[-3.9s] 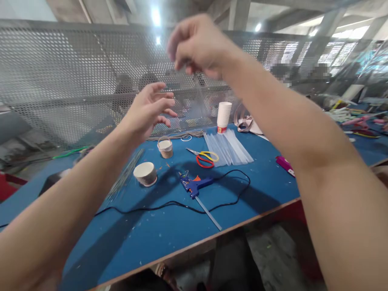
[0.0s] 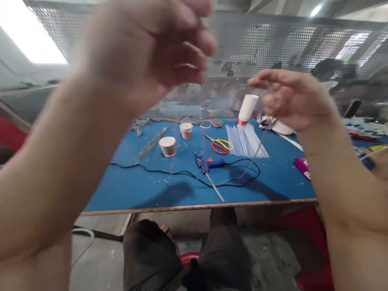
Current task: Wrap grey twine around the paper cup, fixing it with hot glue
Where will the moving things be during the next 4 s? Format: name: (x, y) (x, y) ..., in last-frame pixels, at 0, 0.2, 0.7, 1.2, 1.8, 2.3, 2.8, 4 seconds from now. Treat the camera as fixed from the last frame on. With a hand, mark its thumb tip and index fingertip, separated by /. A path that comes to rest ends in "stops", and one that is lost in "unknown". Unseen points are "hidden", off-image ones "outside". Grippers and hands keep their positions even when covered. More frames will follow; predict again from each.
length of grey twine: (258, 150) (236, 137) (260, 164) (247, 165) (234, 160) (237, 162) (229, 159) (229, 159)
small twine bucket with handle: (186, 130) (186, 130) (186, 130) (186, 130) (186, 130) (186, 130) (186, 130) (179, 124)
left hand: (165, 34)/(196, 17) (247, 47)/(277, 38) (169, 136)/(170, 136) (166, 145)/(163, 147) (165, 145)/(165, 138) (168, 151)/(168, 151) (164, 149)/(162, 150) (164, 148)/(164, 152)
right hand: (269, 82)/(263, 82) (229, 119)/(229, 120) (270, 113)/(266, 110) (232, 124)/(229, 113) (181, 156)/(183, 158) (174, 192)/(179, 186) unknown

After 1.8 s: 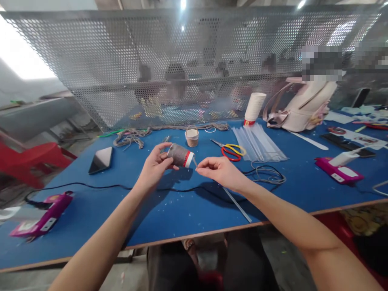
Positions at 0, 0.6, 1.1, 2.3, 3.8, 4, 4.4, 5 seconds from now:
paper cup wrapped in grey twine: (181, 156) (180, 161) (175, 162) (174, 163) (185, 160) (187, 163) stops
length of grey twine: (262, 173) (260, 171) (249, 168) (249, 168) (249, 168) (249, 168) (261, 162) (251, 170)
blue hot glue gun: (220, 175) (220, 175) (220, 175) (220, 175) (217, 176) (218, 163) (242, 134) (217, 161)
small twine bucket with handle: (192, 137) (192, 137) (192, 137) (184, 131) (186, 127) stops
left hand: (175, 159)/(173, 151) (179, 166)/(177, 165) (173, 163)/(169, 163) (173, 162)/(173, 166) (183, 160)/(179, 156) (185, 163)/(182, 159) (189, 168)/(185, 162) (188, 169)/(186, 164)
right hand: (196, 173)/(197, 174) (191, 215)/(195, 206) unknown

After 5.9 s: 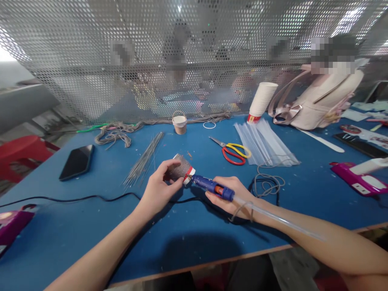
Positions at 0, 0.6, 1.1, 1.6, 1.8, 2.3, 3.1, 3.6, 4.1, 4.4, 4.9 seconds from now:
paper cup wrapped in grey twine: (182, 170) (183, 169) (182, 169) (182, 170) (182, 170) (177, 169) (170, 161) (180, 166) (183, 167) (181, 166) (179, 165)
length of grey twine: (264, 185) (264, 185) (264, 185) (264, 185) (264, 185) (264, 185) (273, 183) (278, 182) (272, 174) (198, 160) (264, 173)
blue hot glue gun: (212, 188) (212, 190) (211, 191) (214, 187) (213, 189) (224, 179) (208, 163) (206, 160) stops
left hand: (183, 177)/(180, 164) (183, 177)/(179, 162) (183, 178)/(179, 162) (183, 178)/(177, 160) (183, 178)/(177, 160) (180, 174)/(173, 157) (174, 167)/(163, 150) (180, 170)/(182, 168) (188, 174)/(188, 177) (183, 169)/(184, 170) (187, 176)/(189, 183)
right hand: (207, 194)/(218, 197) (206, 198)/(217, 200) (207, 198)/(218, 199) (207, 194)/(220, 197) (207, 195)/(220, 198) (217, 184)/(223, 182) (212, 178)/(207, 177) (202, 167)/(204, 168) (193, 159)/(194, 160) (209, 161)/(208, 164) (187, 177)/(186, 177)

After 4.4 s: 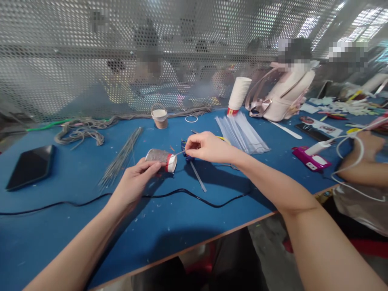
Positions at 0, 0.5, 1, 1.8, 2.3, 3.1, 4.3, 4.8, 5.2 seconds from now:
paper cup wrapped in grey twine: (161, 161) (160, 160) (160, 160) (160, 160) (166, 164) (165, 164) (167, 170) stops
length of grey twine: (179, 154) (240, 161) stops
left hand: (163, 163)/(166, 165) (168, 170)/(172, 178) (167, 168)/(171, 173) (164, 166)/(170, 171) (166, 168)/(168, 169) (173, 176)/(174, 174) (170, 176)/(163, 158) stops
right hand: (190, 153)/(189, 157) (169, 171)/(168, 172) (174, 163)/(173, 169) (173, 166)/(169, 169) (181, 166)/(180, 168) (176, 172)/(178, 174) (181, 174)/(180, 177) stops

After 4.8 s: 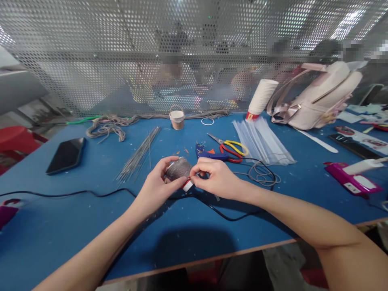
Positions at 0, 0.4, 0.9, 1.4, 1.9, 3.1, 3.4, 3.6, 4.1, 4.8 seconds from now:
paper cup wrapped in grey twine: (180, 172) (180, 172) (180, 172) (180, 173) (178, 172) (180, 173) (180, 173) (180, 173) (175, 167) (170, 161)
length of grey twine: (261, 174) (261, 173) (261, 173) (261, 173) (261, 173) (261, 173) (261, 173) (261, 173) (262, 174) (264, 185)
left hand: (187, 177)/(179, 160) (186, 179)/(178, 161) (186, 179)/(179, 162) (188, 180)/(179, 162) (186, 179)/(176, 160) (186, 180)/(179, 162) (184, 180)/(178, 161) (183, 179)/(177, 161) (180, 176)/(170, 155) (175, 170)/(158, 151)
right hand: (194, 178)/(193, 182) (192, 178)/(192, 182) (193, 177)/(191, 180) (193, 178)/(192, 181) (192, 178)/(192, 182) (194, 175)/(191, 179) (194, 175)/(191, 179) (194, 174)/(191, 177) (193, 175)/(190, 177) (211, 193)/(202, 188)

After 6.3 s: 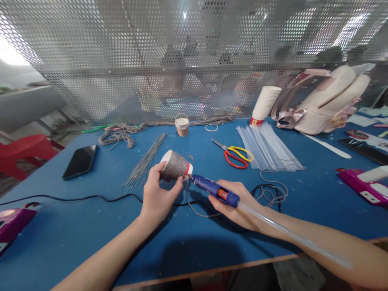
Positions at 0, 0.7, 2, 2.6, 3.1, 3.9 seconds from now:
blue hot glue gun: (215, 190) (214, 192) (219, 188) (221, 184) (221, 182) (214, 179)
right hand: (211, 199)/(217, 202) (212, 200)/(219, 204) (215, 195)/(226, 200) (215, 193)/(225, 199) (216, 191)/(226, 197) (226, 181)/(215, 177)

